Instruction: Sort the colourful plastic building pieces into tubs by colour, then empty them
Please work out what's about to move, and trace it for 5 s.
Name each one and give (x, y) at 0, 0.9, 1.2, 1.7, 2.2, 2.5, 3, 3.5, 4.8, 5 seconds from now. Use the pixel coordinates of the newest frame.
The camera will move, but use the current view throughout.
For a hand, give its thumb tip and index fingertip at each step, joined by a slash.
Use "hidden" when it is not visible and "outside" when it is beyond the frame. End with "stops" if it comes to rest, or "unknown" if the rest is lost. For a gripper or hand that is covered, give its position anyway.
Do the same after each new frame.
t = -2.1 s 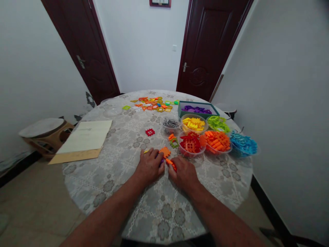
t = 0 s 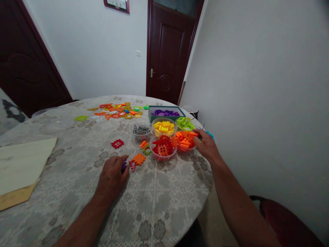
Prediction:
purple ridged block: (124, 165) (122, 166) (115, 163) (106, 161) (113, 165) (120, 172) (114, 176) (119, 169) (112, 168) (111, 167)
purple lattice piece: hidden (123, 187) (123, 187) (129, 180) (127, 179) (127, 177) (137, 156) hidden hidden hidden
single grey piece: hidden hidden hidden hidden hidden hidden hidden hidden (129, 166) (139, 154)
left hand: (128, 166)/(128, 158) (124, 167)/(126, 158) (118, 167)/(120, 156) (113, 164)/(112, 153) (119, 167)/(120, 158) (121, 179)/(126, 162) (114, 184)/(120, 169) (121, 177)/(123, 159) (119, 169)/(125, 159) (117, 169)/(123, 160)
right hand: (195, 138)/(191, 131) (173, 158)/(169, 157) (129, 197)/(129, 184) (132, 184)/(129, 178) (135, 177)/(128, 173) (133, 177)/(126, 172) (145, 153)/(139, 152) (153, 124)/(151, 123) (136, 160)/(133, 158) (142, 150)/(140, 148)

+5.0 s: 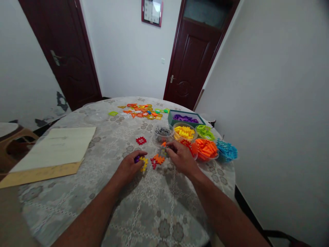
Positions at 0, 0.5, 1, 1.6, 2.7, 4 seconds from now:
purple ridged block: (138, 158) (136, 157) (138, 157) (141, 156) (148, 154) (193, 112)
yellow lattice piece: (144, 164) (141, 160) (144, 158) (172, 132) hidden hidden
left hand: (143, 162)/(147, 155) (142, 158)/(145, 155) (147, 158)/(147, 154) (145, 157)/(146, 149) (146, 156)/(147, 150) (141, 155)/(142, 153)
right hand: (167, 149)/(165, 147) (170, 128)/(167, 125) (155, 157)/(151, 152) (179, 131)/(175, 127) (159, 150)/(155, 146) (195, 115)/(195, 112)

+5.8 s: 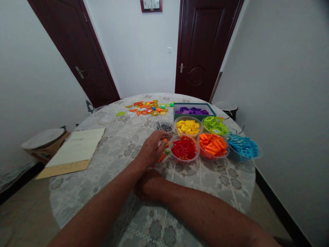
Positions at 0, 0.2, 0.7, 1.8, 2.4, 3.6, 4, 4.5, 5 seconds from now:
flat orange square piece: (161, 158) (161, 158) hidden (147, 160) (150, 154) (150, 147) (155, 149) (160, 147) (187, 130)
small red lattice piece: (152, 162) (152, 162) hidden hidden hidden (174, 137) hidden hidden hidden
green lattice piece: (167, 150) (167, 150) (166, 155) (134, 149) (136, 151) (142, 153) (147, 156) (149, 159) (150, 155)
orange ridged block: (166, 143) (166, 143) hidden (135, 152) (135, 152) hidden hidden hidden (146, 152)
left hand: (165, 142)/(170, 136) (161, 147)/(169, 141) (162, 151)/(165, 148) (134, 147)/(136, 146) (136, 150)/(138, 146) (145, 152)/(146, 150) (149, 155)/(150, 153) (151, 156)/(153, 152) (152, 155)/(152, 151)
right hand: (135, 187)/(133, 185) (135, 191)/(132, 186) (136, 190)/(136, 186) (149, 168)/(149, 164) (152, 162)/(152, 161) (181, 138)/(178, 136) (169, 144)/(167, 142) (162, 148)/(159, 145) (193, 132)/(187, 130)

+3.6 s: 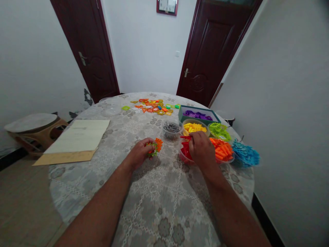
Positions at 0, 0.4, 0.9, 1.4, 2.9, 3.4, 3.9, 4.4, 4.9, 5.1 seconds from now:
flat orange square piece: (158, 144) (163, 147) (171, 145) (197, 132) hidden hidden hidden hidden hidden hidden
green lattice piece: (153, 150) (158, 153) (160, 155) (161, 152) (162, 153) (186, 134) (223, 125) hidden hidden hidden
orange ridged block: hidden hidden hidden (157, 148) (160, 153) (159, 148) (163, 148) (164, 148) (170, 154) (171, 156)
left hand: (157, 148)/(156, 146) (161, 152)/(161, 150) (163, 153)/(164, 150) (164, 152)/(163, 149) (164, 155)/(168, 145) (161, 152)/(164, 141) (165, 149)/(165, 149) (166, 147)/(165, 151) (170, 157)/(171, 157) (171, 160)/(173, 159)
right hand: (192, 139)/(189, 137) (182, 143)/(179, 141) (176, 146)/(172, 143) (207, 135)/(201, 131) (163, 161)/(159, 149) (185, 142)/(185, 128) (224, 127)/(227, 121) (227, 125)/(227, 123) (179, 151)/(176, 145) (170, 158)/(168, 150)

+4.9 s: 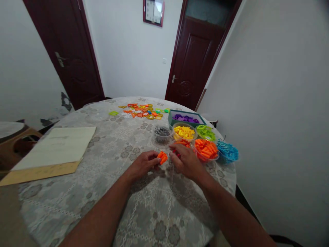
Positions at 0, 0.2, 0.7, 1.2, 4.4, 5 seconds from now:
orange ridged block: (162, 157) (163, 160) (194, 144) (208, 143) hidden hidden
left hand: (163, 160)/(163, 161) (164, 163)/(165, 162) (158, 160)/(158, 159) (159, 160)/(158, 159) (142, 196)/(144, 190) (153, 142)/(153, 132)
right hand: (171, 154)/(168, 148) (163, 161)/(160, 154) (196, 147)/(194, 143) (213, 144)/(207, 139) (167, 196)/(165, 196) (164, 198)/(163, 197)

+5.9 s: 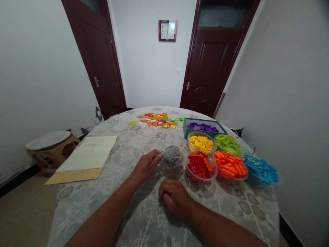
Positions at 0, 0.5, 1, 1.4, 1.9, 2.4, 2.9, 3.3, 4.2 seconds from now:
small clear plastic tub: (172, 158) (157, 159) (153, 159) (144, 144) (154, 127) (177, 134) stops
bunch of grey building pieces: (172, 158) (158, 163) (156, 160) (153, 163) (153, 163) (153, 163) (155, 161) (151, 162) (153, 164)
left hand: (162, 155)/(161, 160) (144, 156)/(145, 163) (141, 154)/(140, 163) (134, 147)/(130, 155) (148, 137)/(145, 138) (171, 136)/(170, 137) (158, 158)/(159, 154) (155, 183)/(157, 169) (148, 162)/(148, 154)
right hand: (166, 199)/(162, 202) (168, 196)/(163, 199) (169, 195)/(163, 198) (168, 195)/(163, 199) (166, 196)/(162, 199) (164, 197)/(162, 200) (165, 199)/(162, 201) (166, 198)/(161, 202) (171, 192)/(162, 185)

